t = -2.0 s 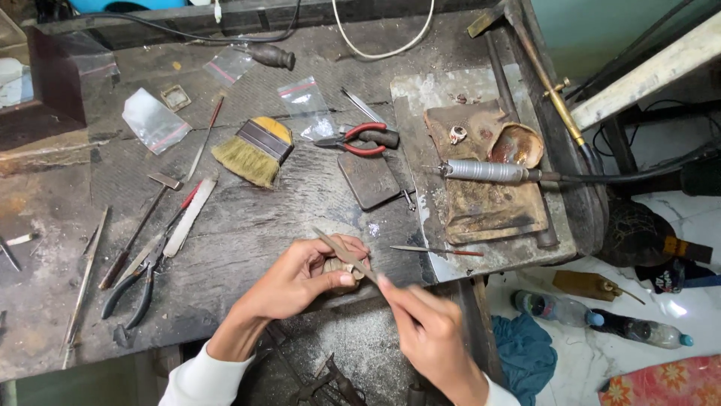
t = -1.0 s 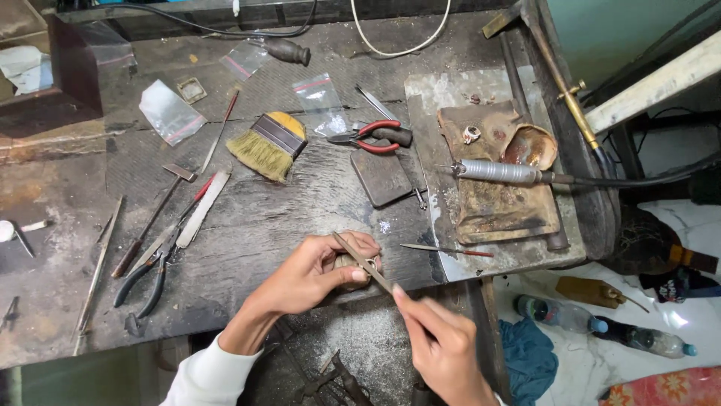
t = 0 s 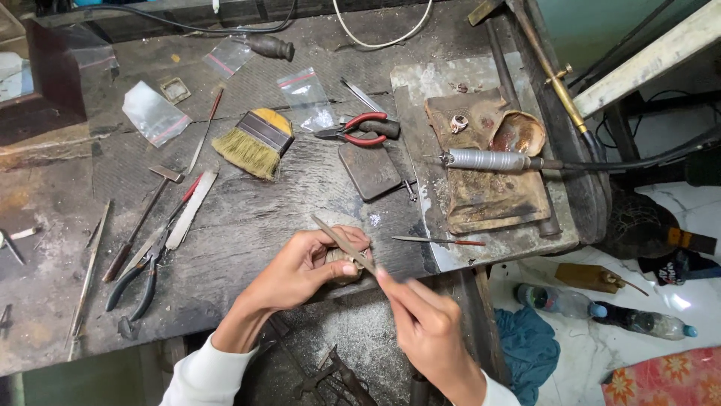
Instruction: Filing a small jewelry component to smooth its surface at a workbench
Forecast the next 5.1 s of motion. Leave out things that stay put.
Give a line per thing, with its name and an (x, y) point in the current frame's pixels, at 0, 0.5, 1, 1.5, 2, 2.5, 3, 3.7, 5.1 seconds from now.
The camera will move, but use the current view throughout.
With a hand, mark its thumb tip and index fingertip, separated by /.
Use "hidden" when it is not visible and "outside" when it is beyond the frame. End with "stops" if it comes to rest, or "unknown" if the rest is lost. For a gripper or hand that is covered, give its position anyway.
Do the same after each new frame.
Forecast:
flat metal hand file: (357, 255) (370, 271) (350, 239) (360, 255) (359, 255) (347, 238) (367, 263) (366, 260) (400, 233)
right hand: (386, 292)/(378, 269) (397, 305)/(389, 286) (381, 277)/(373, 256) (389, 296)/(383, 270) (387, 293)/(381, 269) (379, 276)/(370, 258) (392, 299)/(385, 280) (393, 293)/(387, 285) (417, 283)/(418, 252)

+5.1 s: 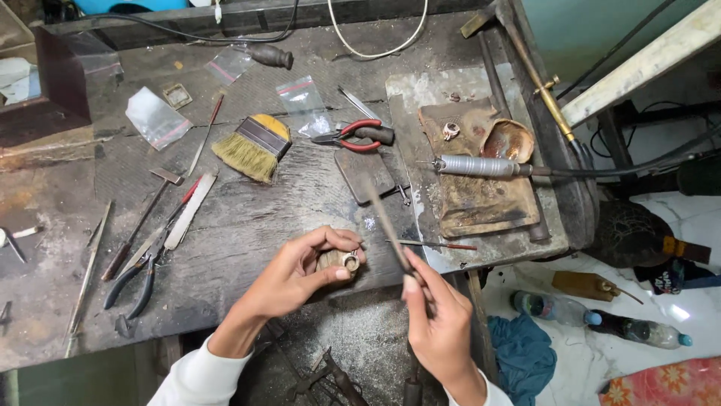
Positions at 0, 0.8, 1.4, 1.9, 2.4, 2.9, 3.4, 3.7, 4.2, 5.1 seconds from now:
flat metal hand file: (392, 235) (370, 302) (367, 291) (365, 293) (349, 269) (363, 290) (351, 270) (352, 269) (366, 294) (352, 268)
small silver ring: (351, 263) (346, 278) stops
left hand: (349, 274)/(353, 255) (362, 278)/(337, 263) (352, 276)/(341, 280) stops
right hand: (407, 284)/(410, 253) (385, 335)/(382, 312) (387, 325)/(381, 304) (386, 326)/(379, 305) (374, 306)/(367, 283) (388, 326)/(379, 304) (376, 308)/(369, 284) (376, 304)/(369, 282) (387, 327)/(381, 306) (375, 306)/(370, 280)

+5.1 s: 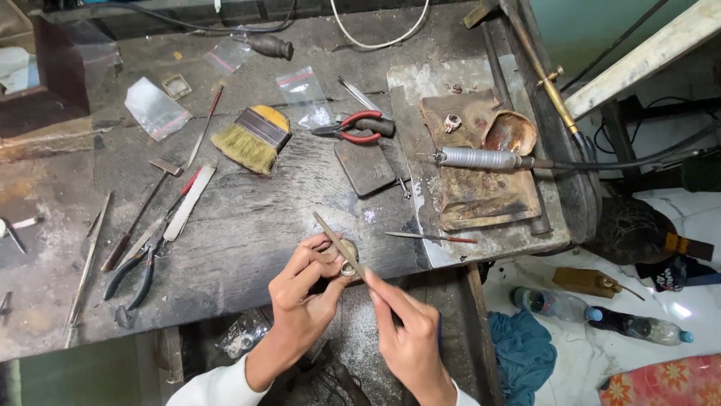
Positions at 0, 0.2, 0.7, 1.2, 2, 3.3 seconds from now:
flat metal hand file: (350, 258) (351, 260) (351, 264) (344, 256) (358, 272) (355, 264)

